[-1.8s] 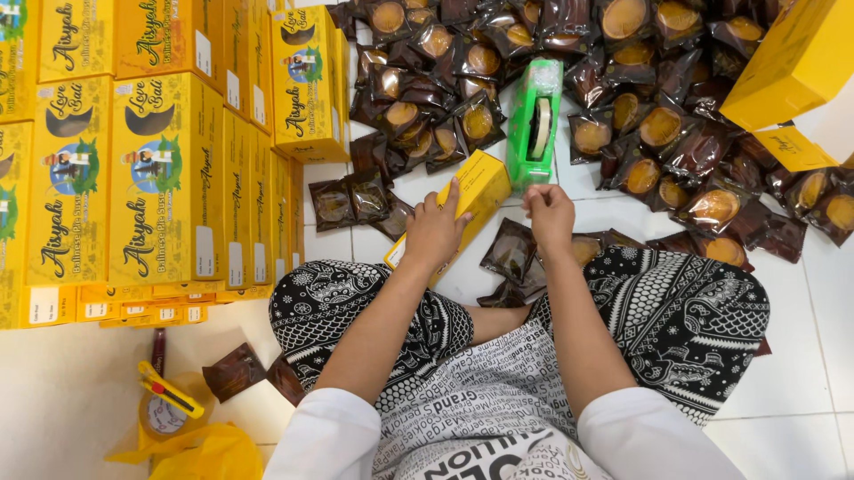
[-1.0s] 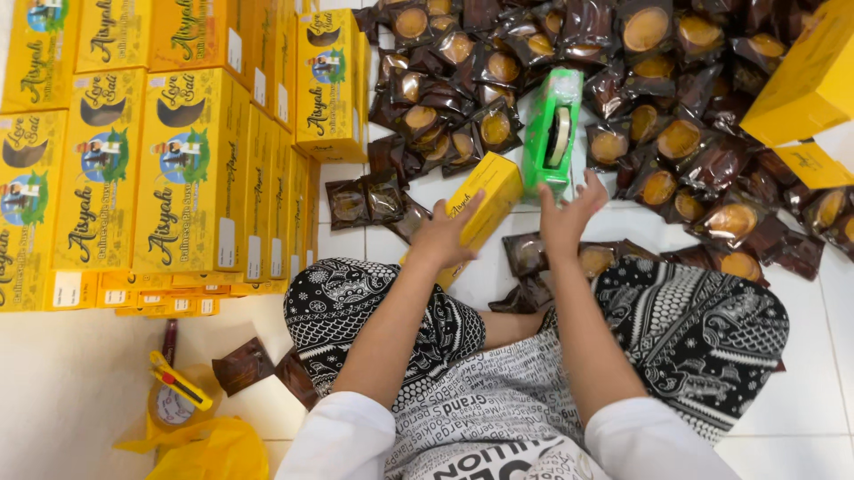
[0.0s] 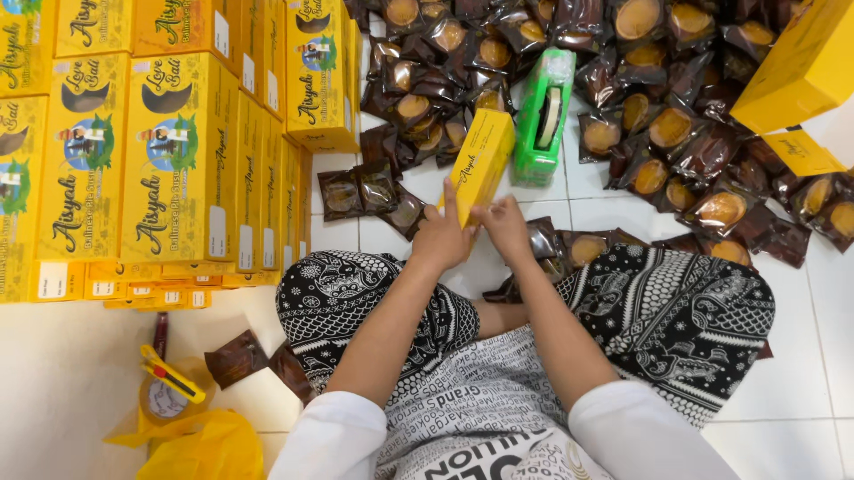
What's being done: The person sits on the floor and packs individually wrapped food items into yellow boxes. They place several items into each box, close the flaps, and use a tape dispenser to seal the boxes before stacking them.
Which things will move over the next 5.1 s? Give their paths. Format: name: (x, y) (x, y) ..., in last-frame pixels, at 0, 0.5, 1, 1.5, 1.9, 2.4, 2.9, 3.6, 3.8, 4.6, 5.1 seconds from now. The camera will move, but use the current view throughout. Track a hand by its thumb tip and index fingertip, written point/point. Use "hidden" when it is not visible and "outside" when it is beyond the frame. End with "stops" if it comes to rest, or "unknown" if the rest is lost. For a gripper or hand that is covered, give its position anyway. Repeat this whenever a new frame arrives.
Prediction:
yellow Aisyah box: (476, 168) (466, 182) (482, 174) (512, 165) (483, 184) (482, 180) (466, 170) (419, 82) (321, 34) (298, 60) (298, 60)
yellow Aisyah box: (801, 80) (801, 80) (801, 80) (801, 80) (801, 80) (801, 80) (801, 80) (801, 80) (801, 80) (801, 80) outside
left hand: (472, 225)/(444, 182) (478, 197)/(461, 175) (487, 203)/(474, 190) (458, 226)/(412, 132) (489, 208)/(481, 168) (489, 200)/(480, 169) (477, 188)/(429, 148) (423, 154)/(404, 77) (343, 86)/(318, 42) (495, 227)/(505, 186) (455, 165)/(458, 135)
right hand: (467, 205)/(493, 205) (543, 155)/(541, 156) (523, 160)/(528, 147) (593, 160)/(612, 130) (545, 160)/(545, 153) (554, 156)/(544, 163) (464, 239)/(501, 186) (478, 194)/(475, 157) (491, 202)/(487, 177) (510, 212)/(506, 191) (795, 65)/outside

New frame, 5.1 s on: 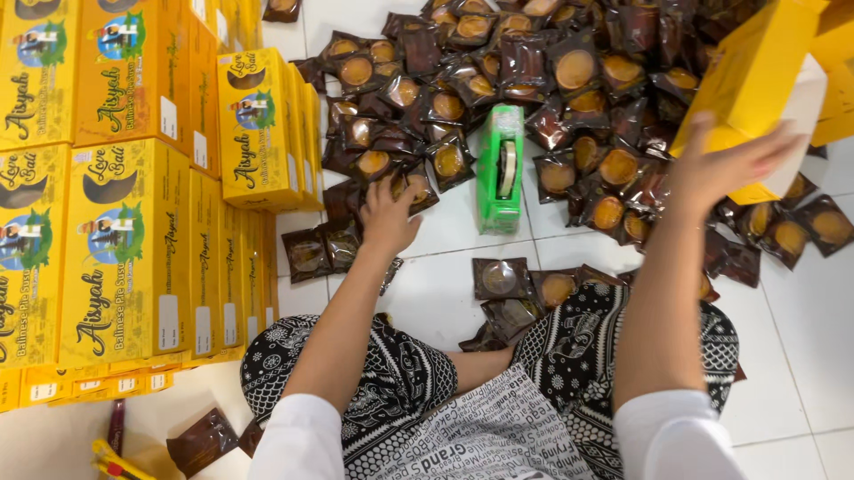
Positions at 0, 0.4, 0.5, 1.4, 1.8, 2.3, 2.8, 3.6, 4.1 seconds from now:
yellow Aisyah box: (758, 100) (720, 130) (703, 70) (445, 206) (445, 206) (445, 206) (445, 206) (448, 204) (456, 204)
green tape dispenser: (502, 169) (503, 160) (508, 155) (521, 149) stops
bunch of brown-wrapped pies: hidden hidden hidden hidden (479, 288) (485, 270) (487, 279) (469, 221) (405, 227)
left hand: (417, 217)/(417, 188) (528, 218)/(486, 172) (538, 215)/(493, 167) (452, 275)/(449, 269) (440, 268)/(437, 262) (456, 276)/(453, 262) (464, 274)/(451, 252) (391, 247)/(382, 220) (396, 278)/(380, 259)
right hand: (712, 111)/(795, 127) (649, 136)/(662, 129) (613, 145)/(633, 114) (481, 257)/(480, 249) (486, 285)/(491, 257) (481, 265)/(507, 236) (491, 278)/(483, 263) (474, 212)/(488, 204) (413, 288)/(421, 281)

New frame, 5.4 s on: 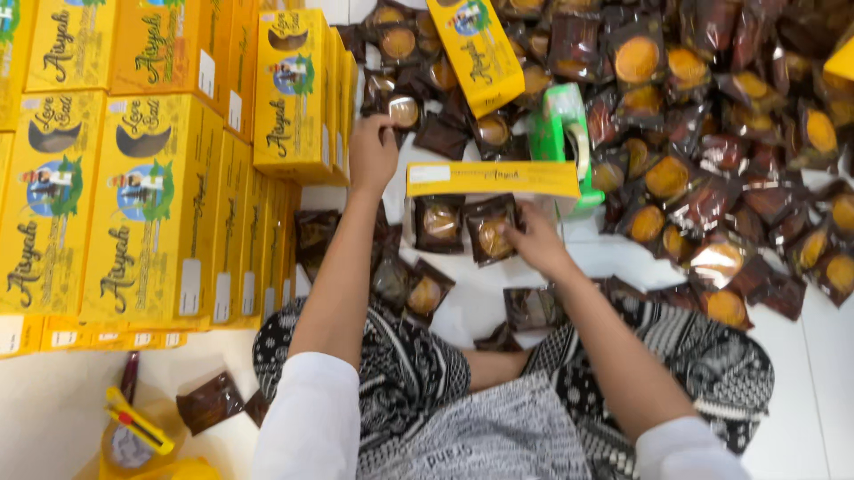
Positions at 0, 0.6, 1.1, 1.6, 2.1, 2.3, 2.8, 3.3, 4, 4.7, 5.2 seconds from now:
brown-wrapped pie: (492, 232) (489, 236) (503, 256) (476, 223) (497, 218) (497, 218) (497, 218) (497, 218) (497, 218) (492, 232) (482, 243)
brown-wrapped pie: (402, 112) (394, 122) (476, 231) (477, 217) (529, 223) (490, 255) (492, 258) (493, 253) (495, 238) (530, 233) hidden
brown-wrapped pie: hidden hidden hidden hidden hidden hidden (669, 191) (528, 250) (526, 247) (537, 232) (528, 244)
left hand: (392, 131)/(393, 124) (398, 140)/(384, 137) (466, 254)/(479, 218) (436, 251)/(418, 220) (513, 228)/(468, 202) (504, 256)/(493, 243) (502, 261)/(492, 245) (488, 230)/(486, 232) (509, 242)/(491, 218) (495, 233)/(480, 202) (495, 260)/(472, 222)
right hand: (499, 224)/(509, 202) (493, 223)/(502, 203) (510, 251)/(506, 220) (478, 219)/(497, 206) (532, 241)/(538, 217) (537, 287)/(519, 261) (637, 211)/(660, 188) (551, 257)/(558, 227) (521, 255)/(555, 214) (526, 237)/(547, 217) (502, 256)/(518, 229)

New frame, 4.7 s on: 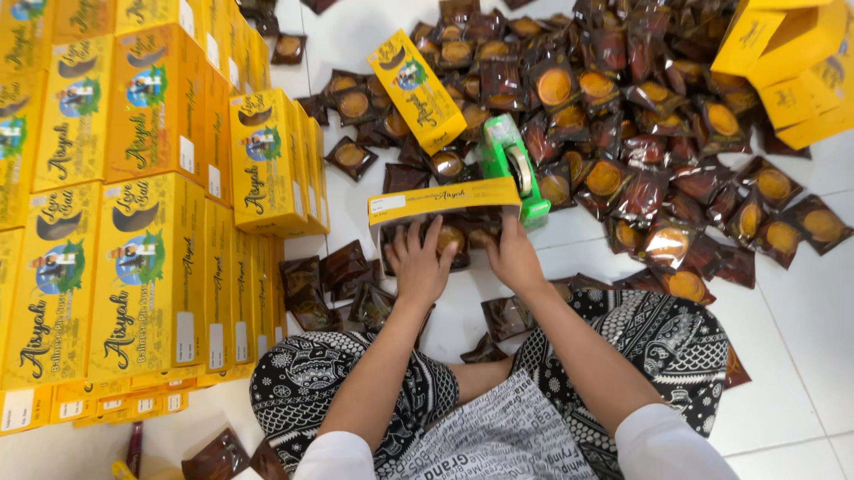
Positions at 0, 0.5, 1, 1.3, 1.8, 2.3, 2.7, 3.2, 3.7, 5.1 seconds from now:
yellow Aisyah box: (446, 220) (446, 220) (446, 220) (446, 235) (460, 248) (444, 258) (450, 279) (437, 246) (430, 260) (430, 272)
green tape dispenser: (514, 168) (514, 168) (514, 168) (514, 168) (514, 168) (514, 168) (514, 168) (506, 170) (502, 179) (505, 211)
brown-wrapped pie: (490, 235) (489, 249) (482, 255) (482, 255) hidden hidden hidden hidden hidden hidden
left hand: (452, 241)/(437, 218) (462, 269)/(437, 239) (425, 266)/(400, 264) (394, 240)/(362, 196) (385, 273)/(395, 238) (430, 291)/(434, 238) (449, 284)/(480, 260) (448, 250)/(424, 214) (450, 257)/(435, 229) (440, 294)/(434, 242)
right hand: (482, 241)/(498, 221) (468, 264)/(479, 238) (478, 275)/(483, 250) (503, 244)/(545, 215) (529, 258)/(519, 229) (484, 290)/(474, 233) (475, 296)/(482, 266) (513, 214)/(529, 192) (503, 213)/(506, 215) (492, 254)/(515, 243)

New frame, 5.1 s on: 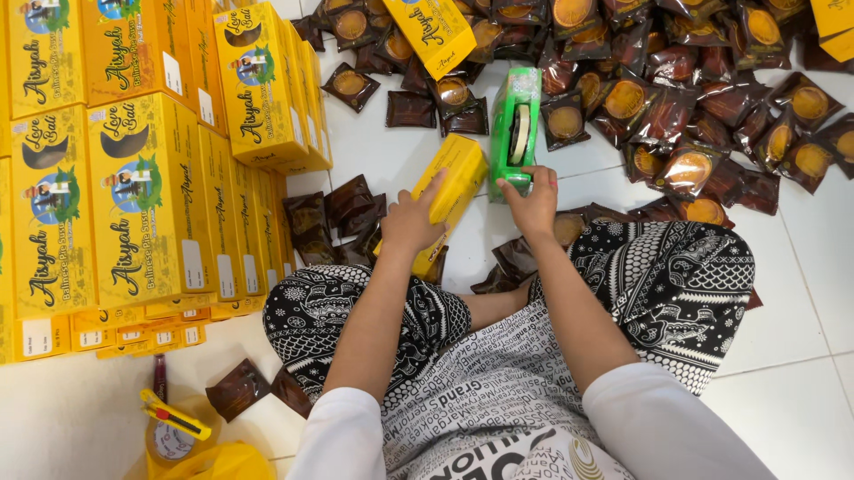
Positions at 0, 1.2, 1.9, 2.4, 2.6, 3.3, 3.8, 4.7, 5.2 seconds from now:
yellow Aisyah box: (435, 203) (456, 166) (436, 179) (455, 180) (453, 181) (455, 176) (446, 167) stops
left hand: (446, 227)/(438, 172) (457, 211)/(434, 181) (437, 184)/(394, 163) (461, 204)/(452, 177) (463, 207)/(450, 182) (447, 201)/(455, 179) (402, 193)/(387, 159) (453, 185)/(434, 152) (443, 174)/(434, 151)
right hand: (500, 186)/(524, 174) (478, 162)/(474, 165) (525, 154)/(520, 154) (524, 187)/(520, 189) (510, 189)/(505, 192) (468, 207)/(496, 187) (494, 185)/(491, 185) (517, 176)/(522, 182) (468, 150)/(488, 118)

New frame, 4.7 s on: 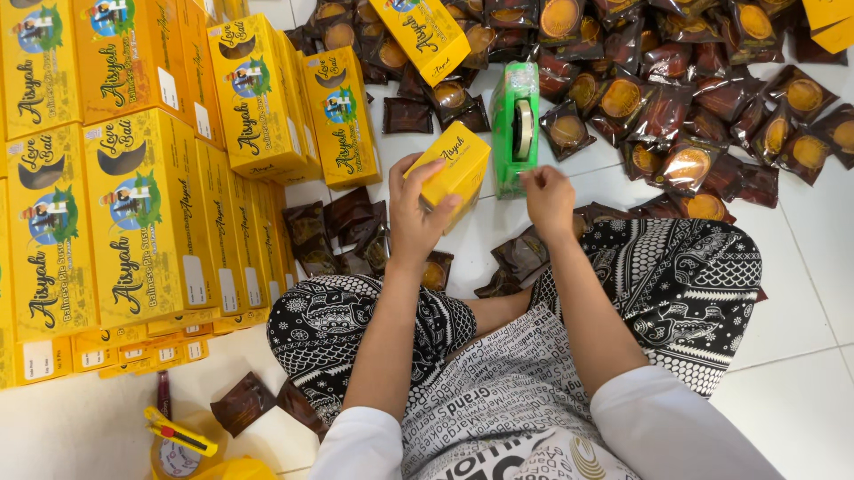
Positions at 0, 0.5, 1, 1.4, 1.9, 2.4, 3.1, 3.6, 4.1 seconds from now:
yellow Aisyah box: (448, 168) (447, 170) (446, 171) (443, 183) (441, 181) (440, 183) (470, 146) (226, 37) (232, 75)
left hand: (460, 192)/(439, 159) (450, 181)/(440, 158) (445, 185)/(408, 152) (431, 186)/(405, 156) (430, 187)/(414, 163) (434, 188)/(418, 164) (464, 214)/(430, 193) (233, 73)/(247, 27) (334, 119)/(324, 83)
right hand: (520, 179)/(525, 184) (473, 156)/(492, 123) (474, 165)/(477, 152) (486, 196)/(486, 179) (480, 206)/(483, 201) (487, 208)/(484, 204) (473, 208)/(471, 206) (457, 219)/(454, 217) (454, 228)/(453, 221)

